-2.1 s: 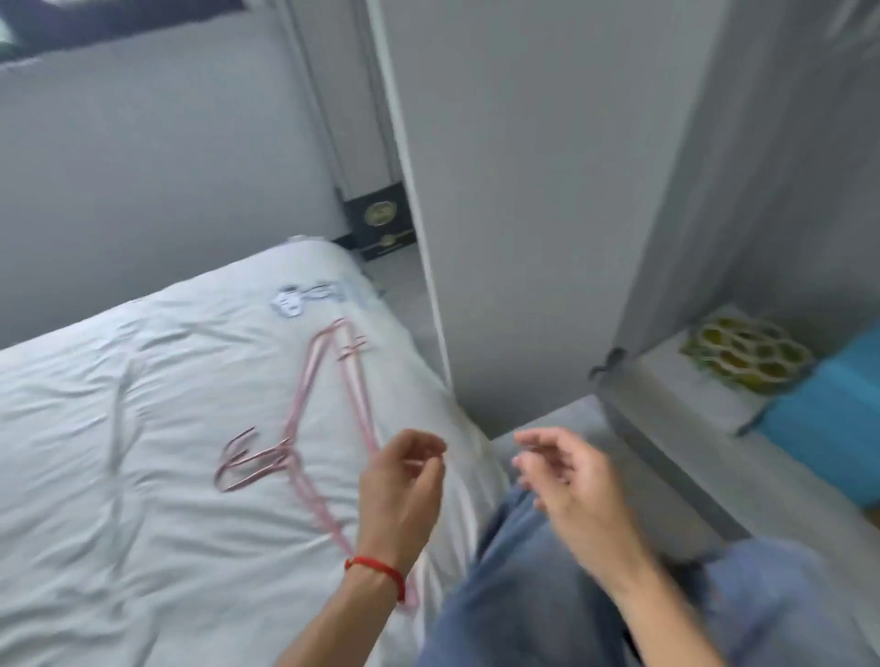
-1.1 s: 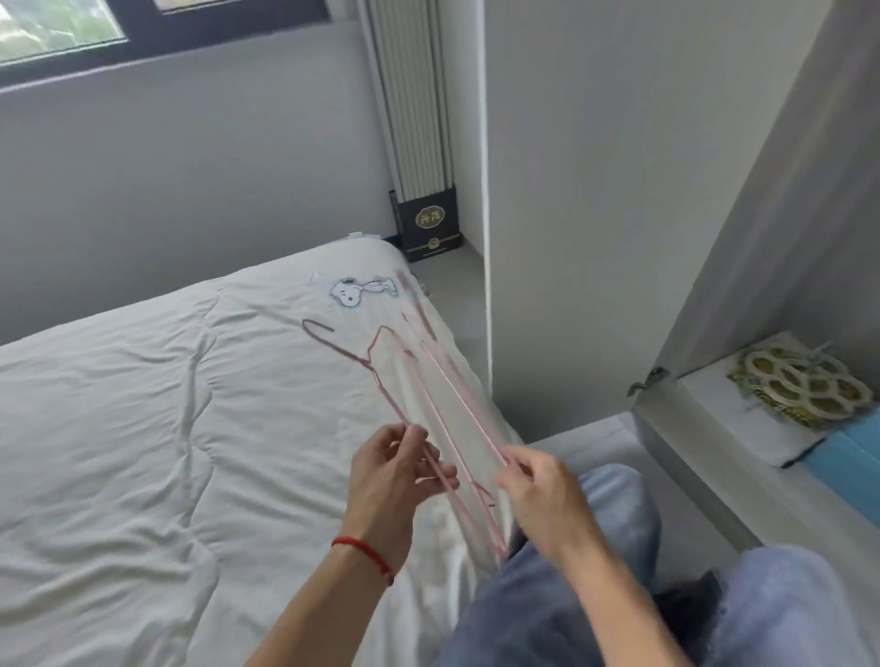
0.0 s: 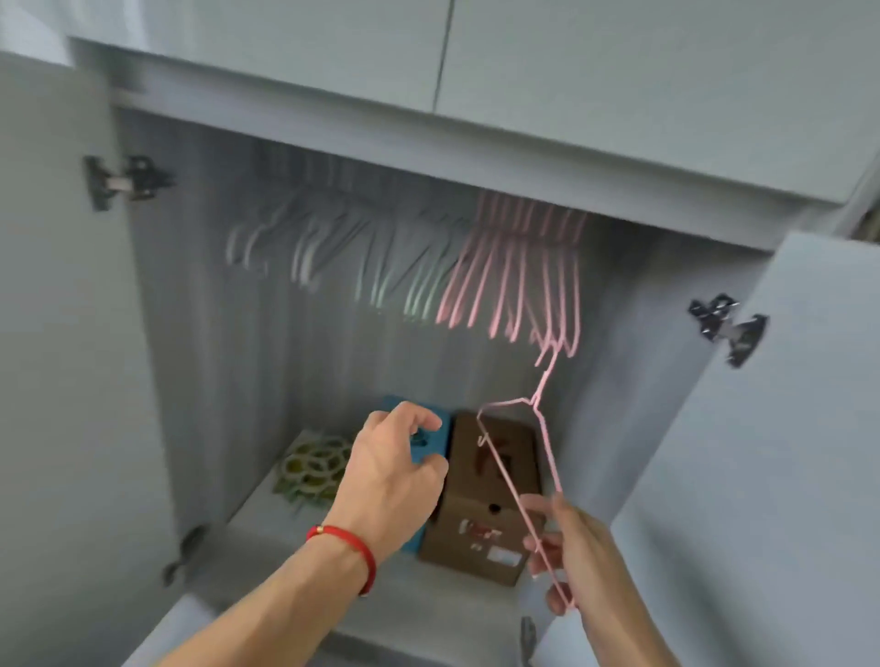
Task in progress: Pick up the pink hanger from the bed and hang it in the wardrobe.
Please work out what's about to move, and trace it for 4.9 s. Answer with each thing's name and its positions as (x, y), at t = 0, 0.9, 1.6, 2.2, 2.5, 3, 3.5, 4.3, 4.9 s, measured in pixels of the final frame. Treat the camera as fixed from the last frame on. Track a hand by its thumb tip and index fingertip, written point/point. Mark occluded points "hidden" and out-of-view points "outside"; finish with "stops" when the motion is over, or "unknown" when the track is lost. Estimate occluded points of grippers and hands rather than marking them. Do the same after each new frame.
pink wire hanger: (527, 461) (635, 462) (626, 297) (591, 294) stops
pink wire hanger: hidden hidden hidden hidden hidden hidden hidden outside (622, 499)
left hand: (429, 456)/(444, 424) (541, 414)/(552, 397) (548, 314)/(559, 308) (510, 316)/(523, 310) (479, 355)/(497, 341) (127, 645)/(146, 600) unknown
right hand: (552, 497)/(514, 506) (661, 521)/(611, 529) (651, 309)/(616, 324) (605, 292)/(583, 319) (613, 338)/(617, 331) (162, 641)/(130, 650) unknown

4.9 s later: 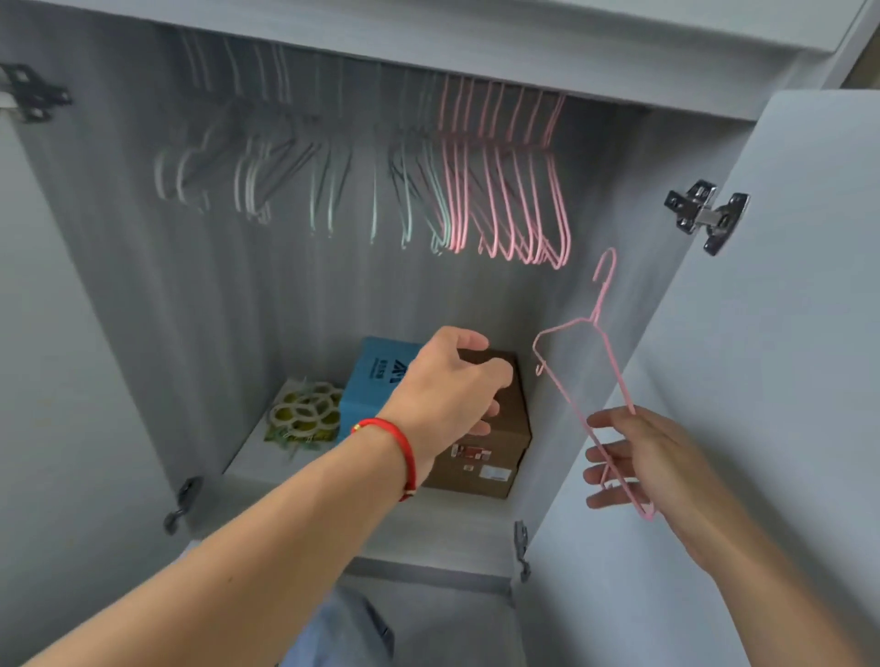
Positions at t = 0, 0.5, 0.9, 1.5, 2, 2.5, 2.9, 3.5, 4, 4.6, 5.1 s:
pink wire hanger: (594, 385) (591, 212) (574, 181) (545, 187) (501, 180) hidden hidden hidden hidden hidden hidden
bunch of pink hangers: (502, 193) (502, 193) (502, 193) (502, 193) (479, 191) (429, 186) (437, 181) (377, 173) (285, 160) (222, 140) (232, 135)
bunch of green hangers: (385, 186) (385, 186) (385, 186) (385, 186) (385, 186) (385, 186) (385, 186) (329, 147) (243, 129) (179, 107) (178, 110)
bunch of white hangers: (227, 165) (227, 165) (227, 165) (227, 165) (227, 165) (227, 165) (227, 165) (227, 165) (214, 118) (160, 115) (162, 117)
left hand: (500, 370)/(490, 341) (465, 222)/(475, 208) (440, 233)/(459, 222) (427, 194)/(436, 193) (375, 184)/(385, 182) (339, 190)/(347, 187) (307, 173)/(306, 160) (342, 167)/(327, 156) (248, 145)/(238, 130) (189, 151)/(173, 129) (191, 158)/(183, 132)
right hand: (610, 422)/(586, 430) (609, 243)/(594, 246) (589, 201)/(575, 215) (558, 202)/(543, 206) (526, 202)/(511, 209) (447, 186)/(441, 192) (432, 174)/(425, 179) (378, 168)/(363, 160) (278, 146)/(273, 145) (208, 138)/(206, 136) (180, 141)/(197, 150)

